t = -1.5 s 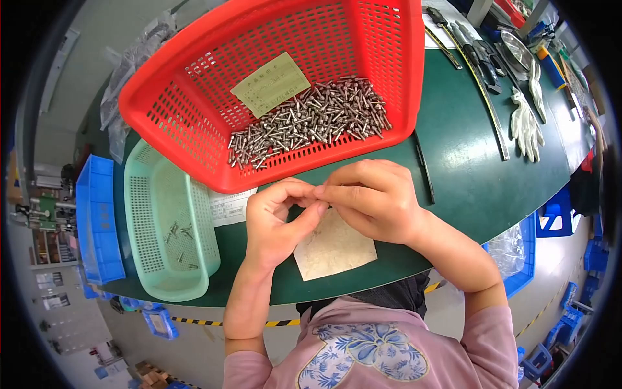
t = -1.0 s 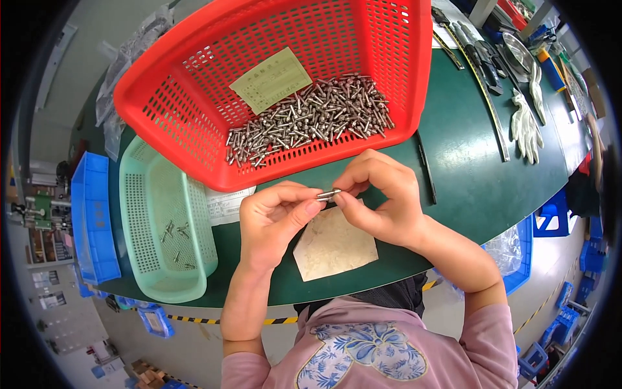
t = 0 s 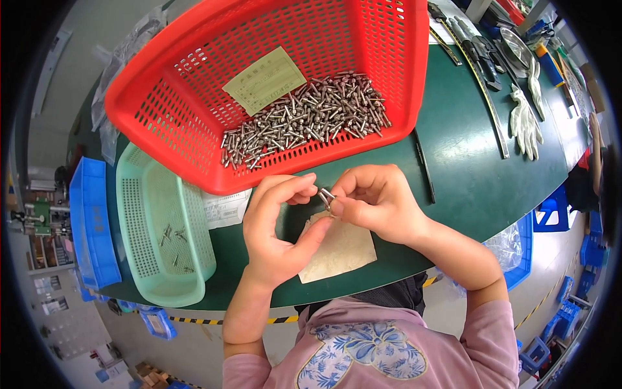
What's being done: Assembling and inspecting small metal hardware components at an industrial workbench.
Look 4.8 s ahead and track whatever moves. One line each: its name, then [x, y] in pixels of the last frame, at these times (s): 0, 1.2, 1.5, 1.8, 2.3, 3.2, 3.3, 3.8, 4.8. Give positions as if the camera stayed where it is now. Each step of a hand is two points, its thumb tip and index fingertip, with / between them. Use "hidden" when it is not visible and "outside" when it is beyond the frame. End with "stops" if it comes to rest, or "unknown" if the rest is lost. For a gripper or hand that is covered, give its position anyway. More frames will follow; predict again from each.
small steel pin: [329, 195] [323, 210] [324, 210] [322, 212] [323, 214] [327, 224] [328, 225] [329, 221] hidden
small steel pin: [325, 200] [317, 216] [316, 216] [315, 217] [315, 218] [320, 230] [321, 231] [322, 228] hidden
left hand: [329, 217]/[315, 180] [323, 218]/[315, 193] [326, 220]/[311, 194] [327, 221]/[310, 194] [329, 226]/[313, 202] [321, 223]/[318, 207] [320, 225]/[319, 209] [322, 227]/[322, 207] [315, 233]/[314, 212]
right hand: [335, 209]/[335, 205] [335, 210]/[326, 214] [336, 212]/[327, 216] [336, 213]/[326, 220] unknown

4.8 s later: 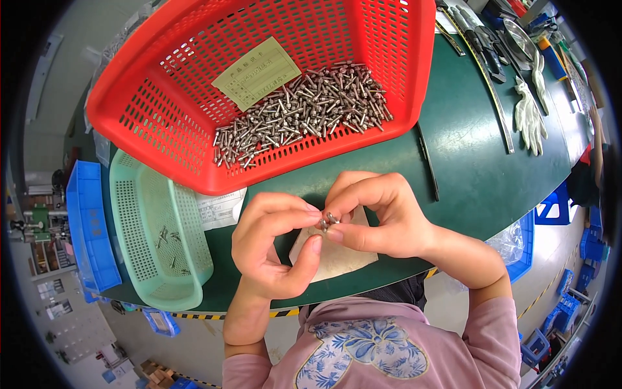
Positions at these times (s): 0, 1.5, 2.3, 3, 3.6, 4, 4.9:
black utility knife: [428, 161] [428, 161] [428, 161] [428, 161] [428, 161] [428, 161] [372, 278]
small steel pin: hidden [334, 233] [307, 234] [317, 233] [161, 262] [212, 264] [338, 256]
small steel pin: hidden [326, 230] [300, 232] [310, 229] [157, 261] hidden hidden
left hand: [313, 234]/[311, 214] [324, 237]/[332, 239] [301, 243]/[290, 227] [303, 232]/[304, 222] [162, 268]/[158, 260] [185, 275]/[181, 277] [329, 259]/[337, 253]

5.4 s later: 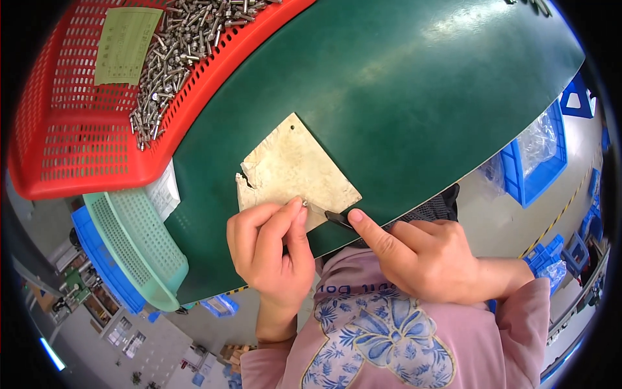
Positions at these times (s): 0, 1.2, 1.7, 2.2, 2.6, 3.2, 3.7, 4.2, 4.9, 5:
black utility knife: [342, 220] [336, 222] [336, 222] [335, 221] [339, 220] [335, 222] [336, 228] stops

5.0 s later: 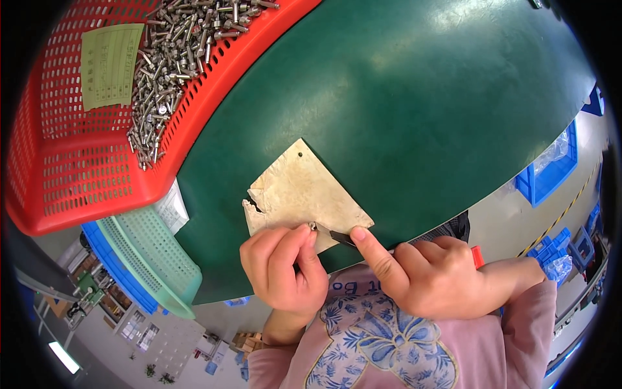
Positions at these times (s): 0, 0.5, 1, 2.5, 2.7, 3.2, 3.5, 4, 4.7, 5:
black utility knife: [344, 238] [345, 241] [341, 224] [331, 243] [332, 240] [350, 223] [376, 193] outside outside outside
small steel pin: [313, 226] [312, 227] [309, 241] [327, 275] [328, 274] [348, 257] hidden hidden hidden hidden
right hand: [402, 267]/[361, 228] [398, 265]/[362, 228] [363, 260]/[367, 244] [336, 275]/[334, 268] [337, 273]/[335, 265] [351, 258]/[353, 252] [382, 234]/[370, 209] outside outside [207, 74]/[203, 68]

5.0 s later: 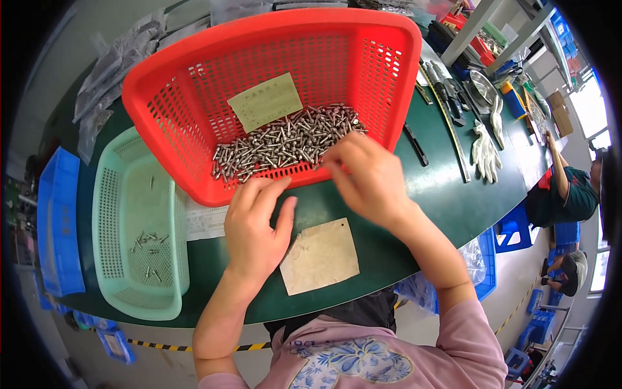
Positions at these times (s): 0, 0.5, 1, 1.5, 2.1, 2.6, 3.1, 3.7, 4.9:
left hand: [291, 201]/[286, 186] [238, 184]/[232, 179] [238, 175]/[250, 175] [268, 211]/[278, 191] [291, 227]/[306, 220] [289, 224]/[313, 220] [292, 228]/[316, 225] stops
right hand: [330, 164]/[333, 161] [274, 157]/[276, 155] [258, 194]/[268, 190] [283, 222]/[287, 202] [306, 224]/[309, 200] [311, 221]/[314, 198] [310, 229]/[314, 203] [312, 234]/[310, 205] [312, 229]/[314, 204]

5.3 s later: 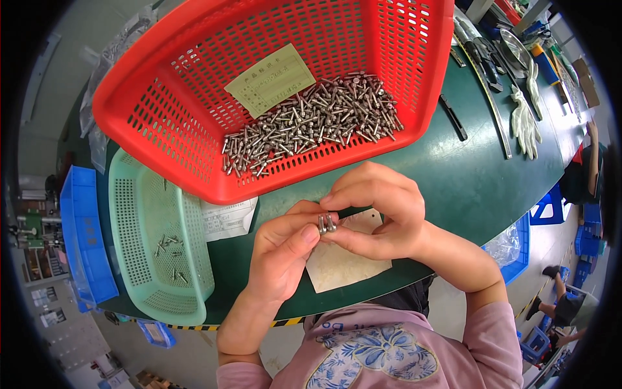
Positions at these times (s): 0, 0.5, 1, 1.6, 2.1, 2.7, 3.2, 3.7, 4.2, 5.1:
pair of small steel pins: [327, 224] [326, 225] [326, 225] [315, 216] [194, 278] hidden hidden hidden hidden hidden
small steel pin: hidden hidden hidden hidden hidden [318, 129] [336, 154] [337, 158] [338, 147] [342, 166]
left hand: [306, 233]/[329, 222] [307, 232]/[328, 220] [310, 238]/[327, 224] [314, 233]/[311, 222] [198, 278]/[189, 281] [293, 153]/[282, 145] [291, 134]/[285, 135] [296, 124]/[292, 120] [302, 122]/[299, 111] [316, 192]/[309, 187]
right hand: [327, 227]/[328, 203] [326, 228]/[333, 209] [327, 230]/[329, 210] [321, 235]/[308, 209] [335, 194]/[327, 176] [321, 132]/[326, 124] [348, 160]/[354, 153] [349, 166]/[353, 160] [348, 152]/[356, 144] [343, 174]/[341, 166]

